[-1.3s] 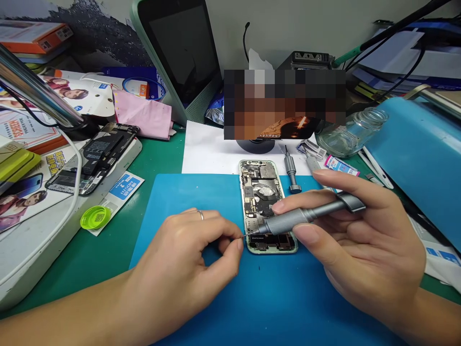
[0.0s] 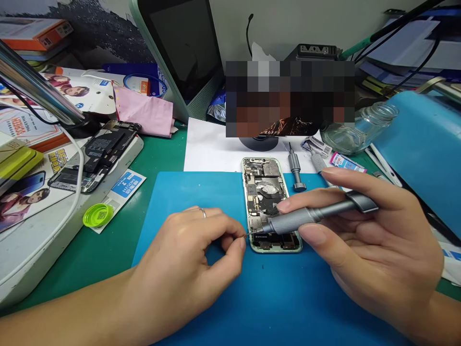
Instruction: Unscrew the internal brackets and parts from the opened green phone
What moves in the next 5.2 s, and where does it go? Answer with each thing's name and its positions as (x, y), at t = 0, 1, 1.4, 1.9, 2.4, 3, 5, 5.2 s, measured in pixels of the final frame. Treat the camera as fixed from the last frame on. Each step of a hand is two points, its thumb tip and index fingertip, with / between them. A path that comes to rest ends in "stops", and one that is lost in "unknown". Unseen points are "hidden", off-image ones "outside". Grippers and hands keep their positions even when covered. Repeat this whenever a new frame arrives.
gray precision screwdriver: (318, 211) (317, 211) (317, 212) (323, 210) (321, 208) (320, 211) hidden (298, 236)
left hand: (237, 235)/(247, 248) (240, 234)/(249, 249) (240, 234)/(250, 247) (241, 236)/(251, 251) (243, 236)/(255, 251) (244, 236)/(257, 247) (256, 272)/(261, 252) (255, 275)/(262, 254)
right hand: (297, 223)/(328, 173) (294, 218)/(326, 170) (293, 217)/(324, 174) (301, 219)/(367, 170) (298, 220)/(359, 170) (298, 223)/(358, 172) unknown

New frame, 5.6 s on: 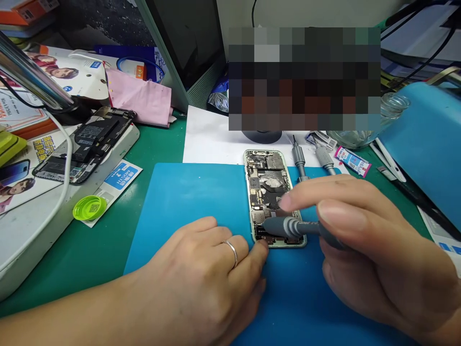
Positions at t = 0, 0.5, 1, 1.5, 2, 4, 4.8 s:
gray precision screwdriver: (306, 229) (310, 224) (315, 217) (314, 216) (314, 214) (332, 210) (319, 203)
left hand: (261, 269)/(265, 252) (265, 270)/(270, 248) (265, 266)/(271, 244) (268, 264)/(271, 240) (270, 269)/(272, 234) (258, 258)/(263, 234) (259, 259)/(261, 225)

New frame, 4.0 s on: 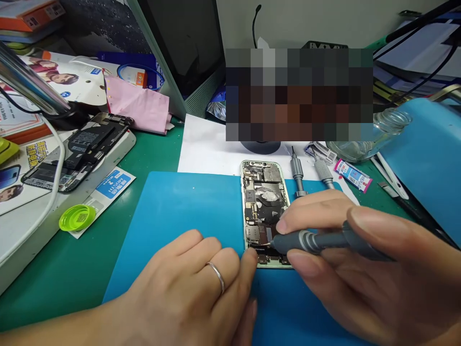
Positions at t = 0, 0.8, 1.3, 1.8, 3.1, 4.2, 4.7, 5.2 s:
gray precision screwdriver: (326, 241) (311, 233) (312, 232) (311, 232) (315, 231) hidden hidden (313, 241)
left hand: (248, 280)/(256, 252) (250, 281)/(254, 242) stops

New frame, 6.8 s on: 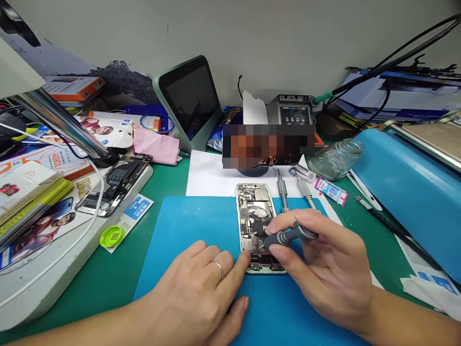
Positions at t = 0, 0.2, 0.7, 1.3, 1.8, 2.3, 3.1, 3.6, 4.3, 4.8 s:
gray precision screwdriver: (287, 235) (280, 241) (285, 254) (285, 254) (283, 253) (290, 242) (286, 267) (285, 249) (286, 245) (287, 243)
left hand: (246, 290)/(252, 256) (246, 290)/(252, 256) (245, 286)/(252, 254) (243, 286)/(252, 255) (243, 284)/(251, 254) (244, 288)/(253, 264) (247, 297)/(240, 301) (250, 308)/(256, 273) stops
right hand: (276, 244)/(295, 214) (274, 247)/(288, 222) (279, 259)/(294, 233) (277, 259)/(289, 233) (278, 259)/(288, 235) (281, 248)/(298, 222) (285, 268)/(271, 279) (276, 254)/(288, 236) (278, 246)/(296, 236) (277, 242)/(293, 237)

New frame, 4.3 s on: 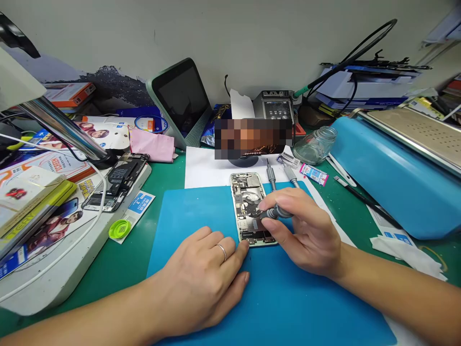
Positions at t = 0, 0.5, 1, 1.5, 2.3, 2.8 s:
gray precision screwdriver: (272, 212) (272, 213) (274, 207) (260, 224) (269, 242) (257, 197)
left hand: (247, 269)/(251, 247) (248, 269)/(251, 245) (246, 269)/(250, 247) (247, 266)/(249, 247) (252, 259)/(239, 273) (247, 255)/(238, 254)
right hand: (268, 218)/(276, 199) (267, 215)/(274, 199) (273, 214)/(287, 190) (270, 226)/(265, 219) (268, 247)/(253, 254) (268, 201)/(252, 182)

